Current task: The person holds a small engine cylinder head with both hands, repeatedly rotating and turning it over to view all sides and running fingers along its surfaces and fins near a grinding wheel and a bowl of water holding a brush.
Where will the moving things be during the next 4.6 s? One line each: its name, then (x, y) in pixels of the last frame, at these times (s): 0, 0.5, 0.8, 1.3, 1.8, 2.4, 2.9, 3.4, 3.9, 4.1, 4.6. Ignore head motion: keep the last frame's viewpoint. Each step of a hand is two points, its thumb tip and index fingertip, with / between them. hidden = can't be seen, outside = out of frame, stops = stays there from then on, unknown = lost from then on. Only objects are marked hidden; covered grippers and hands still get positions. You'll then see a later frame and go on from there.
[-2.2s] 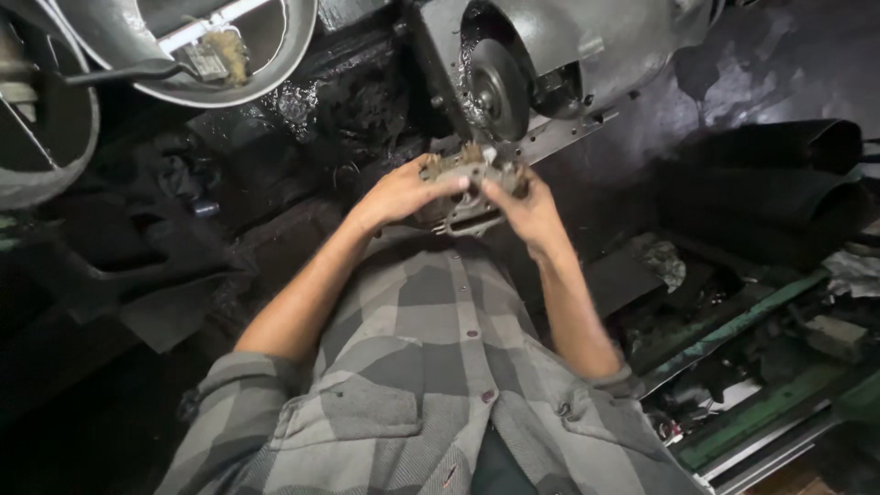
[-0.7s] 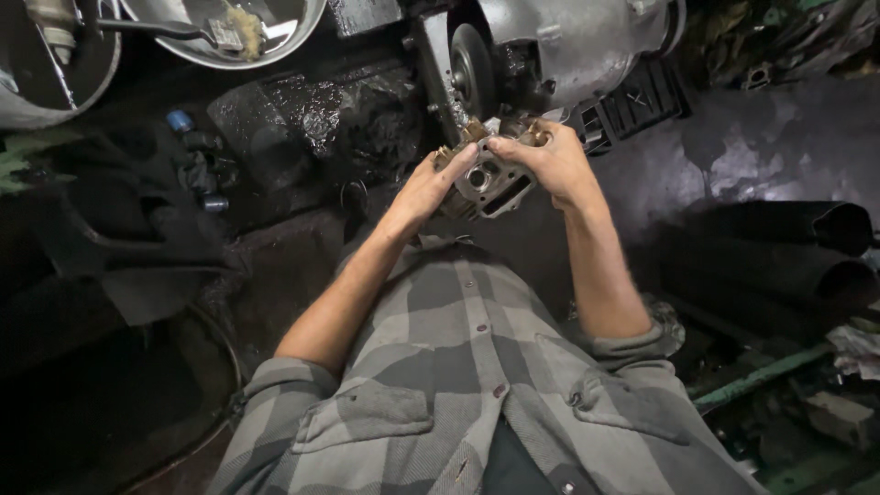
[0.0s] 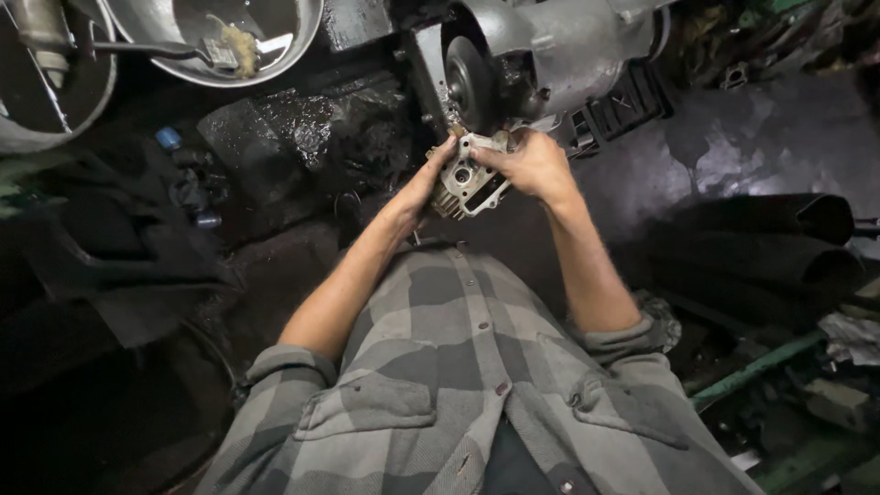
finned metal cylinder head with intake pipe: (473, 175) (455, 173) (438, 176) (422, 181) (427, 168) (446, 163) (414, 177) (427, 177) (424, 179) (423, 175) (445, 176)
left hand: (457, 127)/(489, 145) (446, 120)/(472, 151) (426, 134)/(433, 149) (366, 205)/(386, 144) (364, 183)/(388, 185) (396, 179)/(404, 185) (348, 199)/(361, 206) (362, 206)/(372, 204) (359, 201)/(369, 205) (363, 193)/(373, 197) (381, 191)/(390, 201)
right hand: (477, 154)/(497, 136) (459, 158)/(484, 151) (437, 168)/(449, 149) (452, 194)/(450, 163) (461, 153)/(438, 146) (490, 142)/(459, 132) (447, 161)/(432, 148) (466, 165)/(447, 145) (464, 160)/(440, 148) (467, 155)/(443, 145) (490, 156)/(477, 145)

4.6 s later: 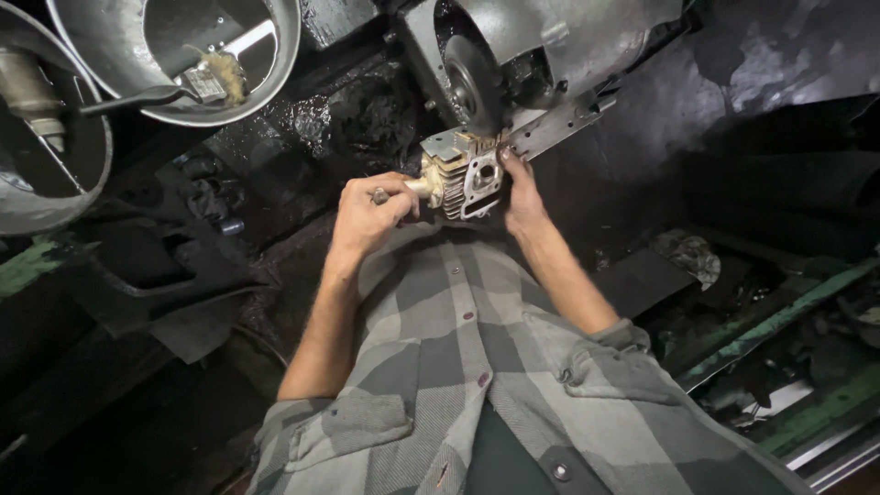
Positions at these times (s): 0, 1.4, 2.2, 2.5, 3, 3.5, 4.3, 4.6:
finned metal cylinder head with intake pipe: (462, 173) (461, 177) (457, 171) (456, 191) (462, 196) (451, 173) (478, 179) (482, 180)
left hand: (407, 201)/(416, 208) (415, 216)/(422, 212) (411, 217)/(418, 209) (391, 239)/(399, 231) (375, 204)/(391, 215) (371, 186)/(381, 191) (400, 157)/(408, 168) (407, 152)/(415, 166)
right hand: (502, 144)/(487, 133) (500, 164)/(483, 145) (494, 153)/(485, 135) (486, 195)/(484, 158) (507, 187)/(480, 175) (496, 150)/(467, 153) (523, 160)/(495, 160) (529, 166)/(502, 161)

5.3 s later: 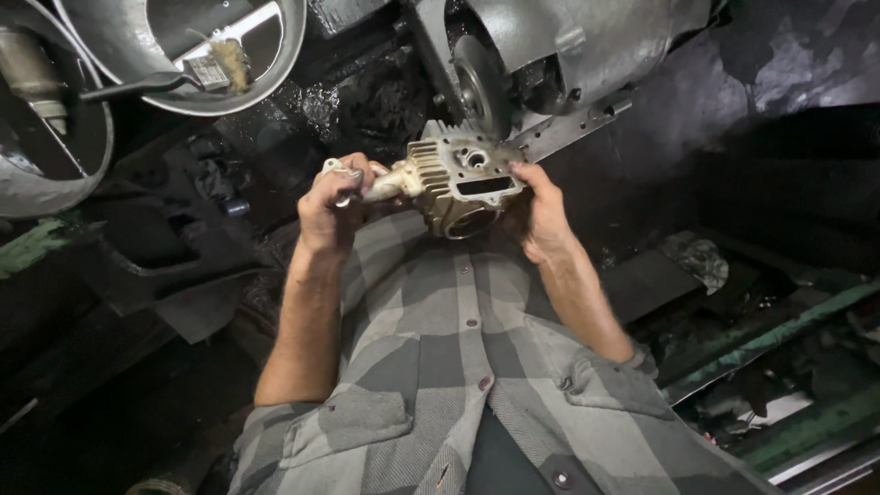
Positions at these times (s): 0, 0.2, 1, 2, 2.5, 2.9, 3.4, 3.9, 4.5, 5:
finned metal cylinder head with intake pipe: (462, 179) (457, 176) (490, 187) (471, 184) (475, 183) (503, 198) (560, 204) (495, 209) (467, 183) (471, 183)
left hand: (348, 173)/(360, 190) (340, 170)/(352, 186) (389, 148)/(399, 164) (360, 166)/(369, 184) (368, 152)/(377, 168) (407, 155)/(413, 173) (433, 198)/(438, 223) (389, 246)/(421, 185) (450, 197)/(438, 151) (464, 190)/(442, 139)
right hand: (518, 163)/(489, 155) (517, 164)/(481, 159) (548, 170)/(513, 170) (529, 165)/(492, 168) (531, 166)/(497, 172) (558, 190)/(527, 177) (595, 257)/(576, 198) (554, 211)/(511, 178) (531, 182)/(489, 154) (535, 169)/(486, 156)

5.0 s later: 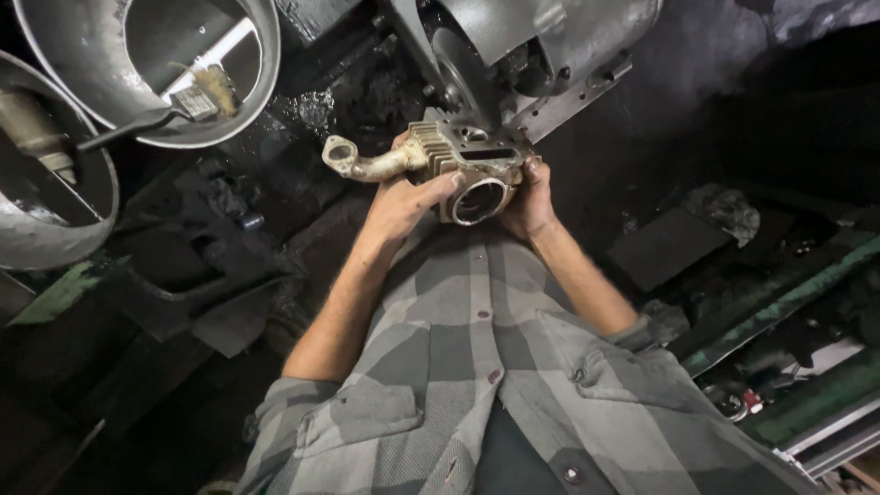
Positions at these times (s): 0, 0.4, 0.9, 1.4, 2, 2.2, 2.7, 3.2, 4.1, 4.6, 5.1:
finned metal cylinder head with intake pipe: (466, 170) (477, 172) (483, 172) (523, 194) (422, 215) (384, 201) (415, 179) (436, 150) (417, 145) (434, 146) (487, 165)
left hand: (458, 180)/(431, 128) (468, 177)/(450, 133) (460, 171)/(467, 158) (483, 240)/(483, 153) (379, 169)/(432, 138) (328, 193)/(360, 144) (372, 220)/(344, 158) (436, 183)/(380, 115) (432, 173)/(368, 120) (446, 171)/(380, 113) (466, 198)/(443, 124)
right hand: (531, 148)/(480, 139) (544, 158)/(493, 143) (538, 155)/(495, 143) (572, 227)/(564, 162) (467, 211)/(431, 165) (421, 188)/(420, 125) (511, 204)/(447, 137) (509, 123)/(460, 121) (485, 105)/(429, 104) (499, 112)/(445, 107) (558, 162)/(535, 129)

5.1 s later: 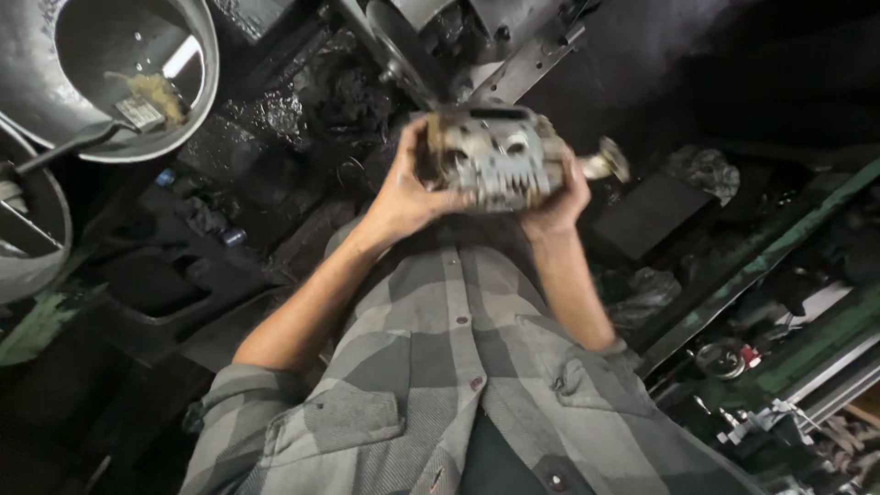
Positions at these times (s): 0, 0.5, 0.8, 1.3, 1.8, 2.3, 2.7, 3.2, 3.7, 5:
finned metal cylinder head with intake pipe: (492, 159) (435, 162) (429, 143) (461, 147) (412, 135) (484, 146) (614, 155) (521, 168) (452, 144) (462, 143)
left hand: (473, 199)/(439, 118) (415, 203)/(388, 127) (411, 168)/(389, 105) (446, 155)/(429, 96) (389, 157)/(364, 88) (478, 140)/(457, 100) (559, 215)/(555, 98) (502, 183)/(520, 143) (417, 148)/(414, 119) (429, 145)/(421, 116)
right hand: (574, 147)/(541, 113) (503, 164)/(462, 144) (501, 135)/(452, 120) (524, 136)/(482, 115) (475, 124)/(421, 110) (538, 139)/(503, 119) (615, 234)/(651, 157) (575, 125)/(521, 135) (507, 93)/(457, 97) (513, 109)/(468, 109)

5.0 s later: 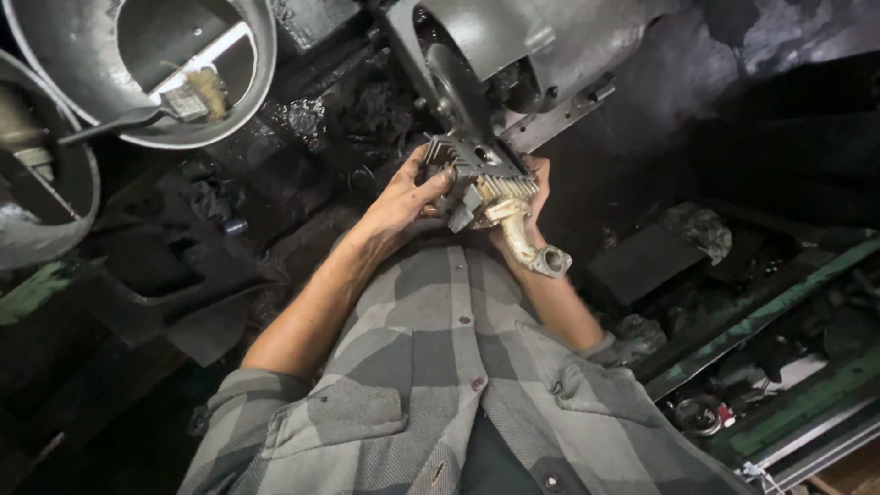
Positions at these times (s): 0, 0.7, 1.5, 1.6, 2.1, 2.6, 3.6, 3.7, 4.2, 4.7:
finned metal cylinder head with intake pipe: (478, 177) (462, 184) (481, 193) (476, 193) (456, 179) (492, 178) (603, 205) (602, 215) (488, 200) (458, 185)
left hand: (449, 175)/(444, 147) (433, 199)/(417, 153) (454, 193)/(432, 156) (447, 195)/(425, 155) (423, 184)/(406, 147) (460, 152)/(467, 142) (555, 261)/(549, 175) (538, 274)/(537, 187) (470, 240)/(431, 171) (431, 208)/(414, 154)
right hand: (529, 154)/(488, 148) (522, 141)/(470, 139) (532, 153)/(496, 148) (526, 154)/(488, 149) (514, 138)/(465, 140) (543, 150)/(497, 145) (618, 269)/(635, 200) (636, 265)/(615, 198) (555, 178)/(510, 158) (524, 164)/(469, 152)

